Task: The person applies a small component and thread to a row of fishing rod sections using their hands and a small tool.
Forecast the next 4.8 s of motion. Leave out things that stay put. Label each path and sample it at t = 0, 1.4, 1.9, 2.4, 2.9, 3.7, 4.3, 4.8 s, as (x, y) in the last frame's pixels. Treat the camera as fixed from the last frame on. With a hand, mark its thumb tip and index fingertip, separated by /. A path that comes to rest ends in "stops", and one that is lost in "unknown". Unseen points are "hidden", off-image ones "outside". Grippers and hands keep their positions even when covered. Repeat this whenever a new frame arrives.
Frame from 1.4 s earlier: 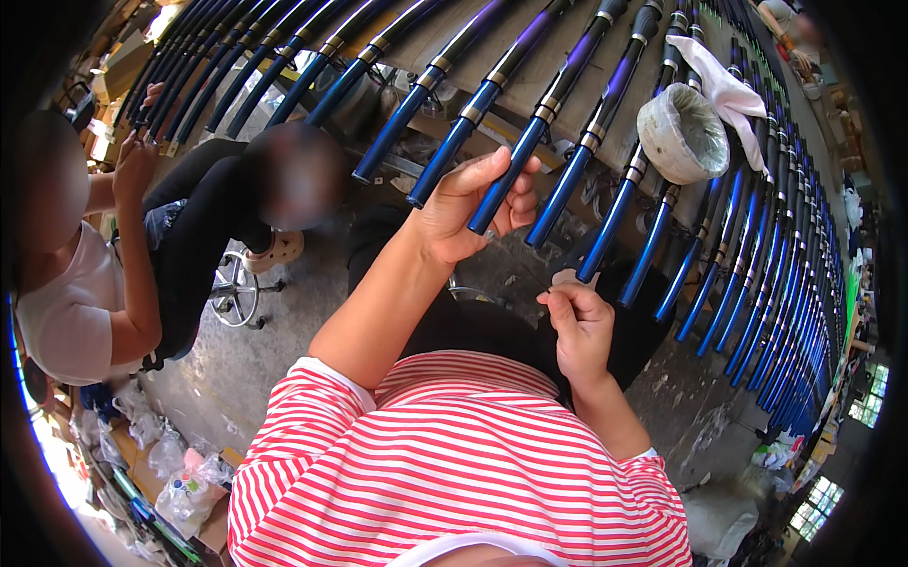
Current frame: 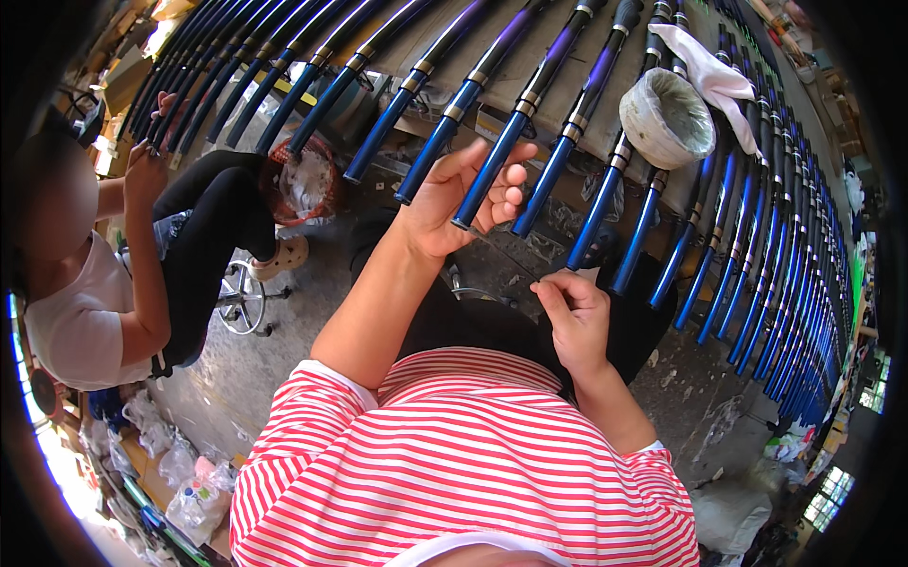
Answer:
thin applicator stick: (508, 257) (540, 267) (538, 268) (557, 298) (572, 282) (571, 283) (571, 288) (604, 302)
left hand: (478, 138)/(530, 149) (521, 156)/(567, 171) (520, 156)/(568, 171) (528, 161)/(564, 178) (573, 180)/(604, 202) (571, 180)/(608, 194) (571, 185)/(606, 191) (604, 209)/(635, 234)
right hand: (539, 287)/(538, 288) (567, 298)/(564, 298) (564, 297)/(562, 297) (585, 311)/(581, 315) (598, 305)/(592, 309) (596, 305)/(594, 307) (599, 311)/(599, 313) (623, 322)/(622, 324)

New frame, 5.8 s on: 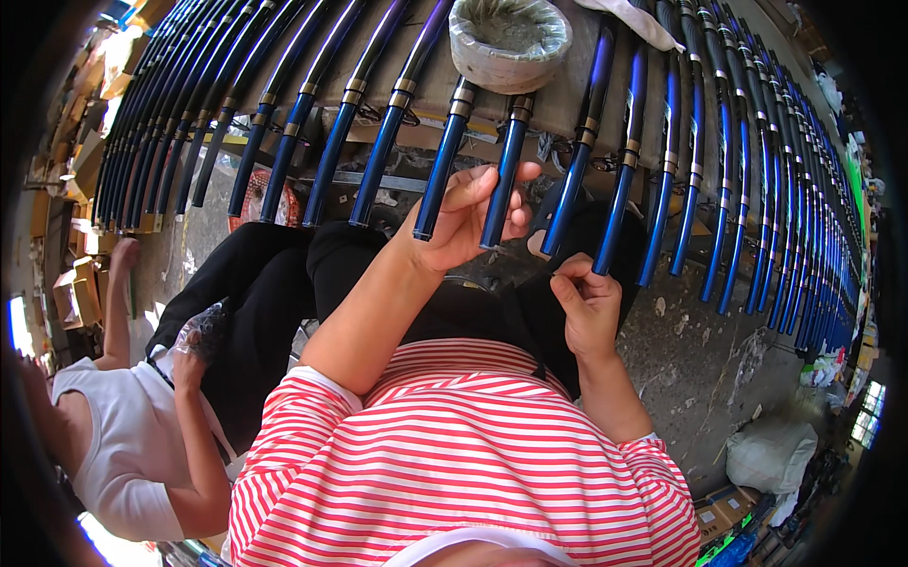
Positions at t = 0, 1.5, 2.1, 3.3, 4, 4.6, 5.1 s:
white plastic-lined glue cup: (509, 44) (509, 44) (509, 44) (509, 44) (508, 35) (815, 226) (828, 232)
thin applicator stick: (526, 262) (559, 267) (560, 268) hidden hidden hidden hidden
blue fishing rod section: (519, 109) (542, 99) stops
blue fishing rod section: (590, 113) (588, 120) (588, 116) (597, 83) stops
left hand: (478, 168)/(529, 168) (545, 178)/(588, 188) (544, 180)/(588, 187) (488, 258)/(493, 267) (494, 251)/(498, 256) (550, 271)/(553, 273) (542, 271)/(547, 272)
right hand: (550, 280)/(558, 278) (582, 284)/(587, 283) (580, 287)/(589, 283) (669, 221)/(699, 229) (514, 71)/(570, 18) (809, 239)/(834, 217) (826, 237)/(842, 231)

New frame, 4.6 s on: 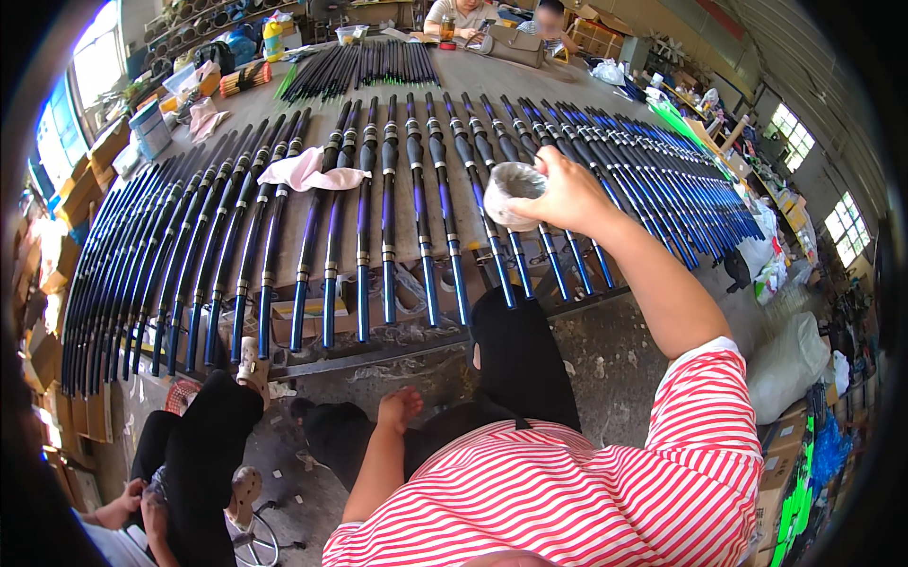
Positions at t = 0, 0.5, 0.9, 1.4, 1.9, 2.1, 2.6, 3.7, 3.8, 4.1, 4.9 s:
white plastic-lined glue cup: (514, 194) (575, 182) (570, 196) stops
thin applicator stick: hidden hidden hidden (611, 184) (608, 186) (607, 188) (609, 189) (604, 197) (604, 199) stops
right hand: (510, 209)/(544, 169) (574, 188)/(600, 166) (567, 200)/(591, 177) (632, 188)/(637, 198) (631, 196)/(635, 197) (632, 199)/(636, 199) (631, 197)/(634, 197) (626, 198)/(628, 214) (627, 199)/(627, 215) (623, 206)/(622, 213) (622, 218)/(613, 230)

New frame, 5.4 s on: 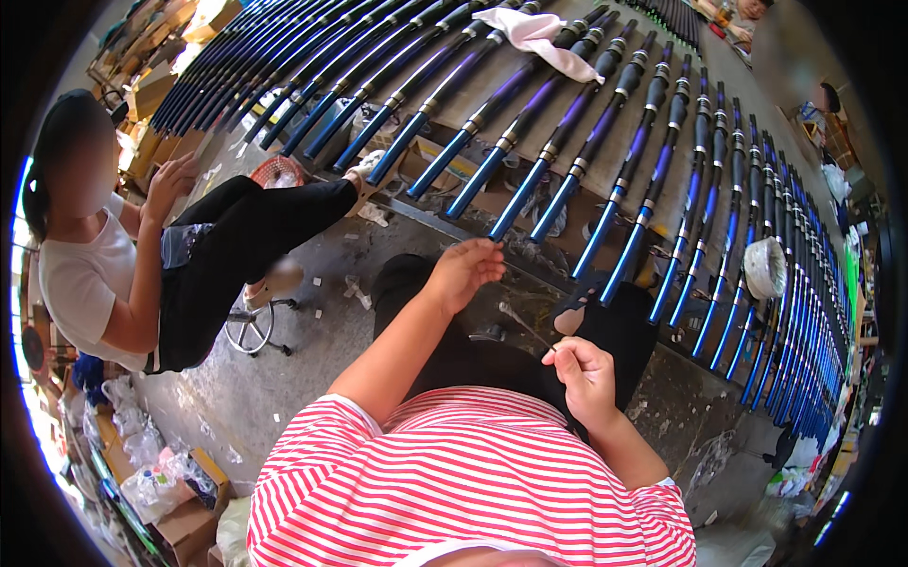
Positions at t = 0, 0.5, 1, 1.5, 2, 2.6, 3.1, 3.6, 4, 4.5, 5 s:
thin applicator stick: (528, 326) (506, 282) (498, 264) (499, 267) (497, 266) (495, 267) (495, 268) (527, 284) stops
blue fishing rod section: (562, 132) (562, 132) (562, 132) (562, 132) (562, 132) (562, 132) (562, 132) (552, 151) stops
left hand: (487, 245)/(497, 245) (468, 165)/(498, 179) (479, 153)/(508, 170) (478, 158)/(511, 168) (480, 157)/(516, 164) (478, 157)/(515, 163) (473, 159)/(514, 167) (501, 180)/(531, 196) (510, 178)/(544, 193) stops
right hand: (558, 351)/(550, 362) (534, 307)/(524, 322) (527, 287)/(519, 303) (527, 288)/(521, 304) (525, 289)/(520, 301) (522, 288)/(519, 302) (523, 291)/(520, 302) (555, 304)/(547, 316) stops

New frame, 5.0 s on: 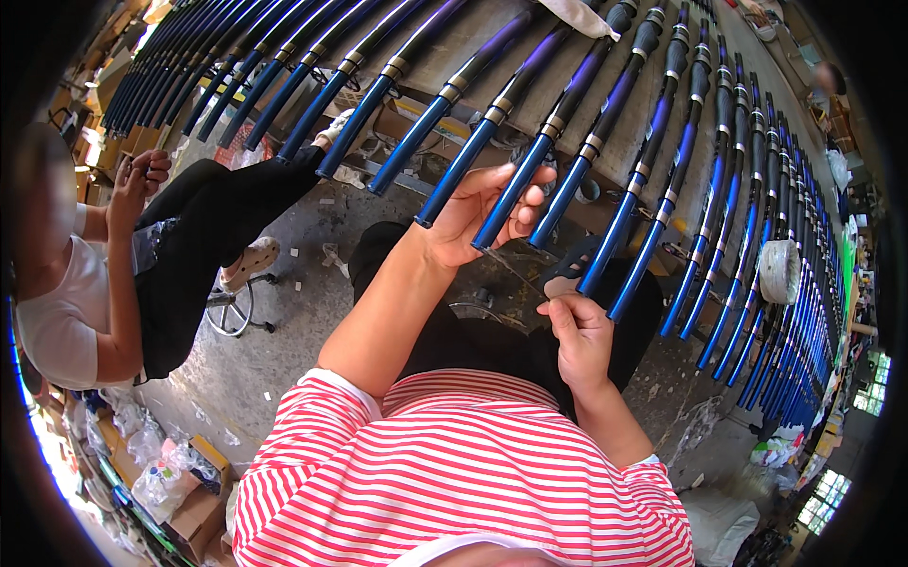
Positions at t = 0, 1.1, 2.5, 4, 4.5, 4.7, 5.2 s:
thin applicator stick: (518, 275) (546, 277) (544, 279) (568, 304) (570, 306) (599, 326) (593, 318)
blue fishing rod section: (558, 118) (539, 112) stops
blue fishing rod section: (596, 136) (591, 135) (582, 131) (560, 124) stops
blue fishing rod section: (641, 167) (641, 167) (641, 167) (617, 155) (612, 152) stops
left hand: (504, 158)/(550, 171) (541, 173)/(577, 194) (538, 178)/(581, 183) (579, 209)/(613, 225) (577, 210)/(614, 223) (596, 221)/(622, 239) (619, 226)/(642, 244)
right hand: (550, 303)/(542, 308) (576, 306)/(563, 315) (573, 313)/(568, 316) (590, 328)/(589, 329) (595, 336)/(593, 336) (615, 346)/(614, 346) (612, 339)/(610, 338)

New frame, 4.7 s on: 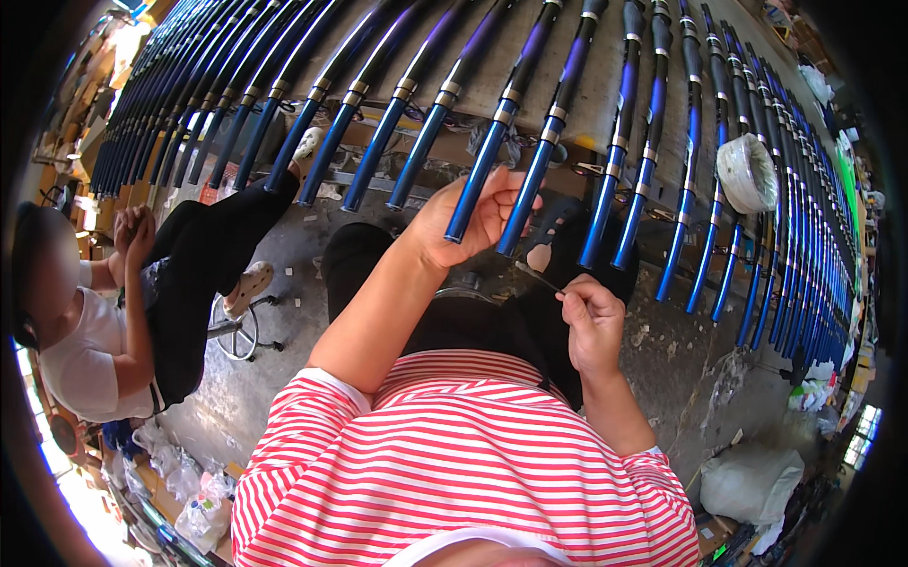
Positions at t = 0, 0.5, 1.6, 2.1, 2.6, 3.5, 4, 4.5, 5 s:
thin applicator stick: (538, 276) (532, 269) (554, 281) (580, 282) (580, 285) (582, 286) (602, 319) (693, 263) (776, 198)
blue fishing rod section: (556, 115) (556, 115) (556, 116) (617, 144) (612, 144) (612, 144) (618, 128) (590, 93) (590, 93)
left hand: (495, 165)/(536, 179) (515, 163)/(556, 177) (518, 173)/(557, 172) (585, 187)/(613, 200) (576, 184)/(614, 191) (578, 188)/(616, 197) (578, 183)/(616, 194) (509, 268)/(513, 275) (493, 259)/(496, 271)
right hand: (561, 295)/(561, 296) (558, 289)/(557, 289) (577, 303)/(579, 303) (603, 298)/(603, 299) (602, 298)/(606, 298) (604, 301)/(611, 298) (616, 346)/(619, 349) (686, 438)/(676, 434) (799, 243)/(803, 246)

